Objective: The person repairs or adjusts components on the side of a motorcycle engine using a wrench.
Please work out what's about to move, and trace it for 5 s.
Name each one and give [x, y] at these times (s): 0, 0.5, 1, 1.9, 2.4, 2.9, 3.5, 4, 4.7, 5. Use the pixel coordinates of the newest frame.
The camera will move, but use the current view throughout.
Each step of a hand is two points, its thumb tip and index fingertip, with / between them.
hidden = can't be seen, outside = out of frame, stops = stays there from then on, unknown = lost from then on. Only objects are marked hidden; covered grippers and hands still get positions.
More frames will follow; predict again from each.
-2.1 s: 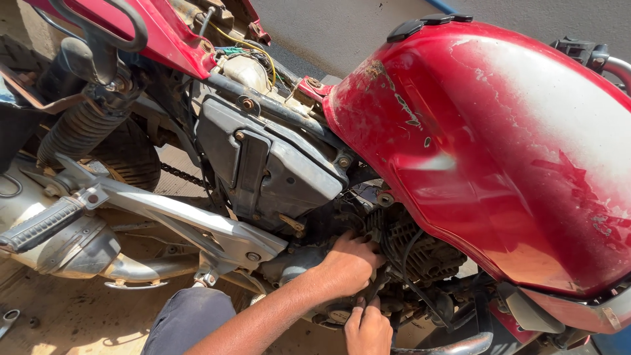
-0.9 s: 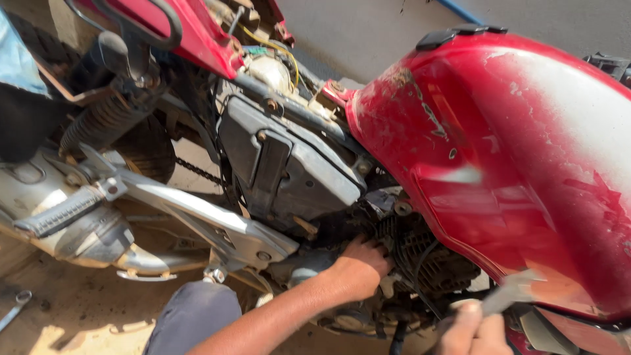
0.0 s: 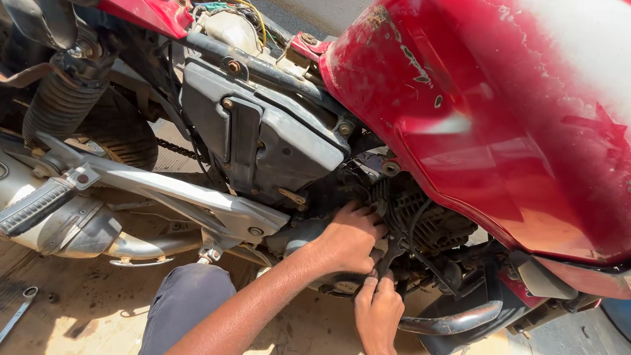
steel double open-end wrench: [385, 264] [382, 270] [372, 282] [380, 277] [391, 269] [366, 270] [374, 262] [366, 264] [416, 262] [374, 282]
left hand: [372, 257]/[378, 233] [390, 261]/[373, 234] [394, 259]/[379, 238] [401, 261]/[381, 243] [386, 243]/[381, 240] [361, 252]/[342, 223] [327, 227]/[325, 229] [330, 222]/[334, 223] [341, 212]/[342, 213] [346, 202]/[343, 207]
right hand: [371, 277]/[373, 278] [371, 277]/[378, 275] [382, 268]/[365, 274] [398, 264]/[377, 283] [402, 258]/[384, 278] [367, 270]/[358, 295] [375, 264]/[371, 273] [370, 262]/[373, 253] [401, 270]/[405, 258] [375, 275]/[379, 269]

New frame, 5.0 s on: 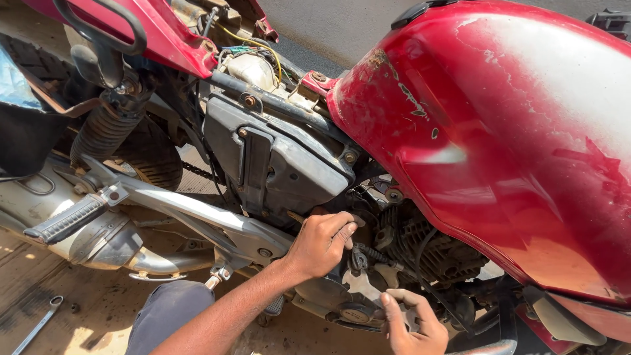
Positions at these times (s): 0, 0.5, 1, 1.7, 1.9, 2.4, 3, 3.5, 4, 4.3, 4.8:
steel double open-end wrench: [385, 308] [413, 287] [385, 285] [381, 289] [405, 283] [380, 305] [373, 290] [377, 287] [383, 275] [371, 283] [359, 288]
left hand: [353, 224]/[350, 229] [350, 224]/[344, 231] [351, 226]/[345, 230] [348, 243]/[342, 244] [354, 250]/[341, 254] [353, 247]/[341, 253] [357, 244]/[339, 255] [357, 243]/[344, 255] stops
right hand: [386, 300]/[390, 295] [410, 298]/[412, 287] [397, 296]/[394, 291] [398, 299]/[396, 299] [404, 296]/[394, 303] [391, 313]/[375, 317] [384, 276]/[367, 280] [385, 271]/[380, 294] [392, 259]/[384, 283] [375, 277]/[366, 295] [356, 290]/[350, 306]

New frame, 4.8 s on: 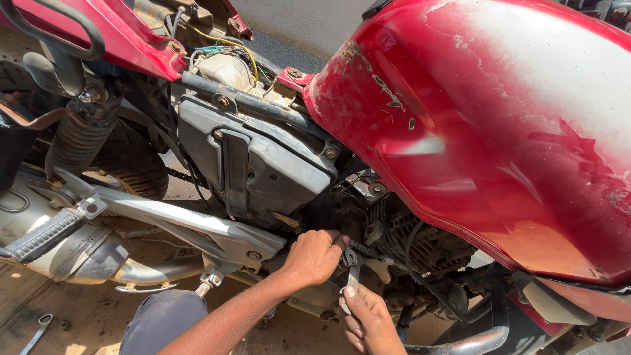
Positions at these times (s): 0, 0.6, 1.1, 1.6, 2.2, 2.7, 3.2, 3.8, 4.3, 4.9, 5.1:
steel double open-end wrench: [351, 285] [350, 279] [350, 284] [336, 285] [360, 292] [358, 305] [358, 301] [357, 300] [348, 299] stops
left hand: [346, 238]/[336, 249] [345, 236]/[337, 247] [350, 240]/[335, 248] [348, 239]/[337, 247] [345, 241]/[333, 249] [344, 229]/[336, 240] [358, 268]/[318, 267] [351, 275]/[340, 284] [347, 278]/[332, 281] [353, 279]/[339, 278] [354, 280]/[338, 278]
right hand: [348, 286]/[343, 304] [350, 279]/[343, 298] [345, 286]/[339, 301] [339, 279]/[331, 301] [354, 294]/[344, 295] [362, 306]/[353, 329] [357, 298]/[350, 319] [358, 299]/[343, 297] [342, 293]/[331, 300] [351, 295]/[333, 313] [355, 293]/[336, 313]

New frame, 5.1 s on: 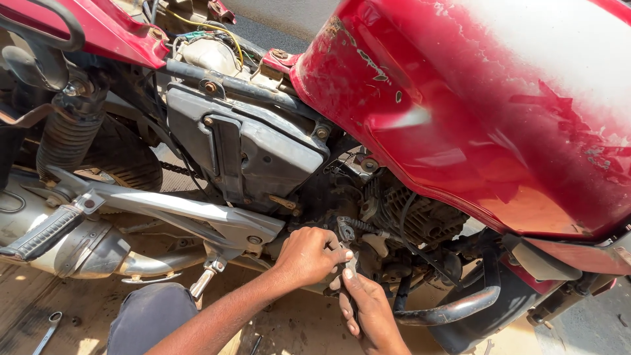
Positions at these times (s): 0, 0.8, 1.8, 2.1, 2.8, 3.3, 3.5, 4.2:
steel double open-end wrench: [349, 277] [332, 281] [338, 280] [345, 275] [352, 290] [351, 279] [352, 271] [352, 270]
left hand: [349, 256]/[335, 256] [342, 257]/[314, 263] [344, 266]/[324, 274] [350, 259]/[336, 274] [331, 228]/[321, 241] [334, 232]/[330, 241] [335, 233]/[315, 240] [339, 234]/[330, 242]
right hand: [351, 269]/[335, 288] [347, 263]/[323, 288] [349, 271]/[326, 294] [356, 270]/[333, 295] [362, 274]/[346, 288] [353, 269]/[342, 276] [349, 265]/[339, 265] [348, 261]/[341, 265]

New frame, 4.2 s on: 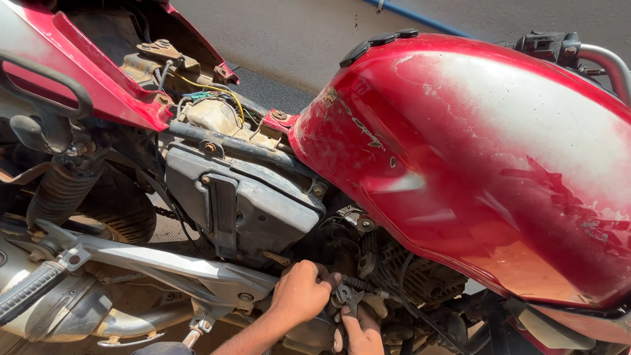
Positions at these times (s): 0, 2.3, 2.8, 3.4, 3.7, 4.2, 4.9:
steel double open-end wrench: [350, 314] hidden [379, 311] [372, 304] [366, 307] [365, 311] [364, 304]
left hand: [337, 276]/[328, 284] [348, 274]/[338, 272] [345, 268]/[337, 270] [338, 268]/[336, 279] [336, 269]/[333, 272] [337, 276]/[340, 273] [335, 269]/[334, 282]

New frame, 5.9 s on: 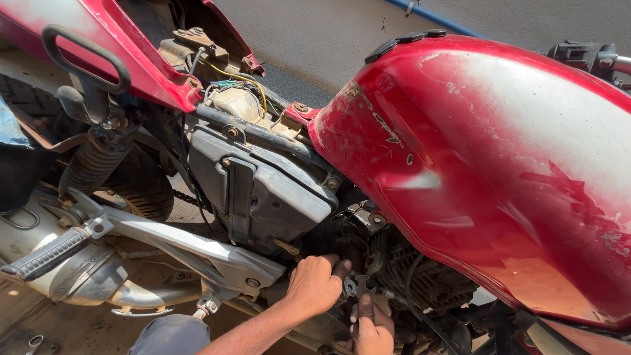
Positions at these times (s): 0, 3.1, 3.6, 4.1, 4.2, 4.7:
steel double open-end wrench: [361, 301] [350, 315] [352, 318] [353, 322] [354, 317] [354, 314]
left hand: [347, 263]/[336, 276] [352, 274]/[346, 272] [352, 268]/[347, 274] [352, 266]/[344, 268] [355, 266]/[344, 270] [354, 259]/[342, 260]
right hand: [366, 294]/[353, 318] [355, 315]/[340, 315] unknown

